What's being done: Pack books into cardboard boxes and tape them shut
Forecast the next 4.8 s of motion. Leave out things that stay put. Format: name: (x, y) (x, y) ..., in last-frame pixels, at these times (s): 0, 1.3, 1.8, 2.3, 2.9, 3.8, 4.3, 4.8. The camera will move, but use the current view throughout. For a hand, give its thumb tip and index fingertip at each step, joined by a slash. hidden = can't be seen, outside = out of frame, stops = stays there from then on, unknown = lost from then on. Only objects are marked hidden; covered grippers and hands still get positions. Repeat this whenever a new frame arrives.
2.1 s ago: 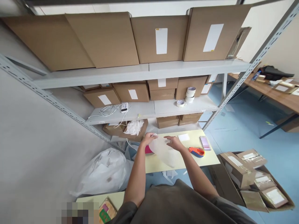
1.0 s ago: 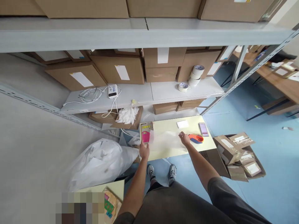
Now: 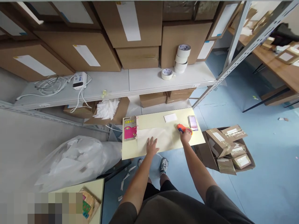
translucent white wrapping sheet: (154, 139) (154, 139) (154, 139) (154, 139) (157, 139) (159, 135) (160, 136) (152, 137)
pink and grey book: (130, 128) (125, 130) (139, 136) (143, 138) (146, 137) (160, 134) (161, 135) (152, 135)
left hand: (158, 149)/(157, 139) (118, 138)/(119, 139) (134, 146)/(133, 147) (139, 145)/(137, 145) (142, 145)/(142, 146) (158, 143)/(158, 137) (157, 143)/(156, 138) (150, 145)/(145, 137)
right hand: (181, 132)/(183, 129) (128, 134)/(132, 127) (141, 139)/(144, 139) (147, 145)/(149, 136) (148, 144)/(151, 138) (163, 137)/(164, 137) (167, 142)/(167, 138) (158, 143)/(157, 137)

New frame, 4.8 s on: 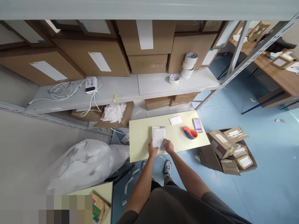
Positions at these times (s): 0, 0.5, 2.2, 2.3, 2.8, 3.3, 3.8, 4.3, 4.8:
translucent white wrapping sheet: (159, 139) (160, 133) (136, 133) (135, 132) (139, 134) stops
pink and grey book: (159, 138) (159, 131) (135, 130) (135, 130) (140, 131) stops
left hand: (157, 147)/(152, 139) (163, 147)/(162, 137) (132, 138)/(131, 133) (132, 139)/(130, 134) (134, 154)/(129, 148) outside/(99, 223) outside outside outside
right hand: (165, 145)/(164, 139) (160, 136)/(159, 137) (142, 129)/(142, 127) (142, 129)/(143, 128) (139, 139)/(137, 135) (109, 220)/(105, 206) outside unknown

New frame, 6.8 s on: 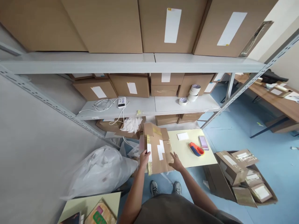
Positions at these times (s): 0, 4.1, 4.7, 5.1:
cardboard box with white labels: (158, 150) (170, 148) (171, 152) (176, 155)
left hand: (150, 152)/(150, 154) (158, 142)/(158, 140) (159, 147)/(156, 145) (165, 152)/(161, 149)
right hand: (168, 165)/(169, 153) (186, 150)/(189, 144) (195, 151)/(195, 148) (194, 150)/(196, 149)

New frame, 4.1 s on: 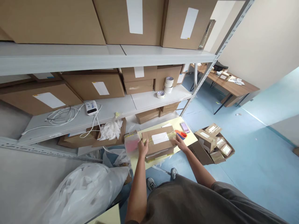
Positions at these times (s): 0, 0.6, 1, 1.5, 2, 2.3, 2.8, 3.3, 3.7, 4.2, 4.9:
orange and blue tape dispenser: (181, 134) (182, 133) (182, 132) (194, 129) (184, 134) (179, 139) (180, 139) (179, 141) (178, 141) (174, 142) (172, 144)
cardboard box with white labels: (159, 141) (160, 145) (165, 146) (169, 144) (173, 146) (172, 147) (177, 146) (178, 146) (178, 146) (174, 144) (174, 145)
left hand: (147, 140)/(146, 138) (148, 144)/(145, 143) (155, 146)/(150, 145) (159, 143)/(155, 142) (163, 143)/(161, 141) (163, 143)/(157, 142) (174, 142)/(168, 138) (170, 142)/(167, 142) (157, 143)/(157, 145) (157, 142)/(155, 145) (161, 143)/(161, 145)
right hand: (173, 138)/(174, 132) (180, 137)/(180, 134) (179, 136)/(180, 135) (196, 133)/(196, 135) (187, 135)/(186, 136) (182, 140)/(181, 140) (184, 140)/(182, 140) (182, 141)/(181, 141) (181, 142)/(180, 141) (177, 143)/(177, 142) (175, 145)/(175, 143)

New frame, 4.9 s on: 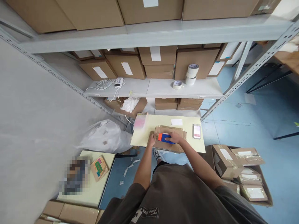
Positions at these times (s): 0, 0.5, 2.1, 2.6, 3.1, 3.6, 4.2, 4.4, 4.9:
orange and blue tape dispenser: (166, 138) (184, 139) (190, 141) stops
cardboard box with white labels: (168, 140) (169, 138) (169, 136) (168, 137) (166, 136) (165, 129) (163, 129) (164, 126) (164, 125)
right hand: (164, 140)/(167, 139) (184, 140)/(189, 140) (184, 135)/(183, 135) (181, 136)/(185, 134) (186, 129)/(185, 126) (178, 137)/(178, 132) (174, 132)/(178, 128) (178, 135)/(181, 127) unknown

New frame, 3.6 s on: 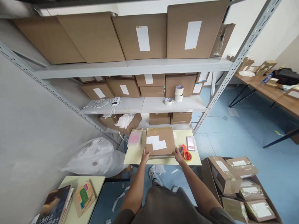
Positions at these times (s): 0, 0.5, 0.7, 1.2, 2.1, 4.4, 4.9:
translucent white wrapping sheet: (135, 138) (135, 138) (135, 138) (135, 138) (135, 138) (132, 139) (124, 138)
pink and grey book: (135, 137) (135, 137) (135, 137) (135, 137) (135, 137) (133, 137) (125, 136)
left hand: (151, 150)/(145, 145) (149, 144)/(145, 142) (148, 146)/(143, 141) (148, 150)/(141, 142) (150, 152)/(150, 148) (131, 142)/(131, 141) (124, 143)/(126, 141)

